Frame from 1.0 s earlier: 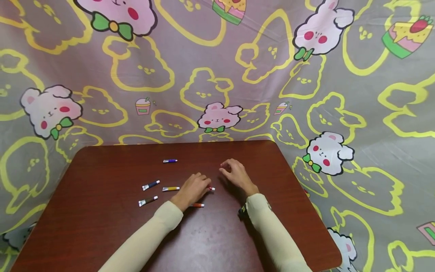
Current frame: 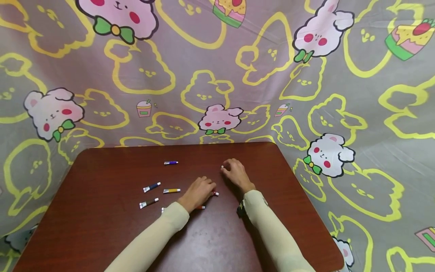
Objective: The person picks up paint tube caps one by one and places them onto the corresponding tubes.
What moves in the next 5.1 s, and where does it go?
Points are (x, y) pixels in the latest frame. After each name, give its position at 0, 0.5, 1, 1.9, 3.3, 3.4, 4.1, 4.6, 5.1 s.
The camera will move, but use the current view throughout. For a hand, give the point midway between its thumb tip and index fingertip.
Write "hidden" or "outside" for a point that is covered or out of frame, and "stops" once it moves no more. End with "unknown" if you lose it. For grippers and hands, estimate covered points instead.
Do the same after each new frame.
small white tube cap: (222, 167) (222, 167) (222, 167) (222, 167) (220, 170) (220, 171) (217, 172) (214, 173) (213, 176)
left hand: (213, 192) (214, 193) (214, 193) (204, 187) (180, 172) (179, 172) (172, 165) stops
right hand: (223, 168) (223, 167) (222, 167) (222, 168) (220, 172) (220, 172) (217, 173) (215, 175) (214, 178)

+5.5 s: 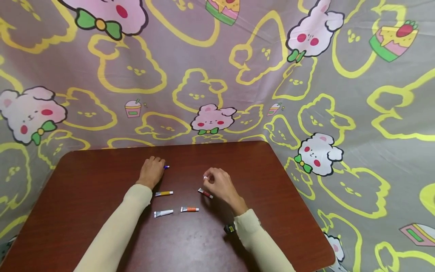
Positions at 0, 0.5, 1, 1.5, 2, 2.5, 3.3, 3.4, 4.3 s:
purple paint tube: (165, 167) (164, 169) (169, 174) (173, 178) (179, 182) (182, 186) (184, 189) stops
small white tube cap: (205, 178) (201, 179) (201, 180) (199, 182) (197, 184) (194, 185) stops
left hand: (161, 166) (160, 170) (164, 174) (170, 179) (176, 182) (179, 185) (181, 189) stops
right hand: (205, 180) (201, 182) (199, 182) (198, 185) (196, 186) (192, 187) (188, 189) (188, 189) (192, 188)

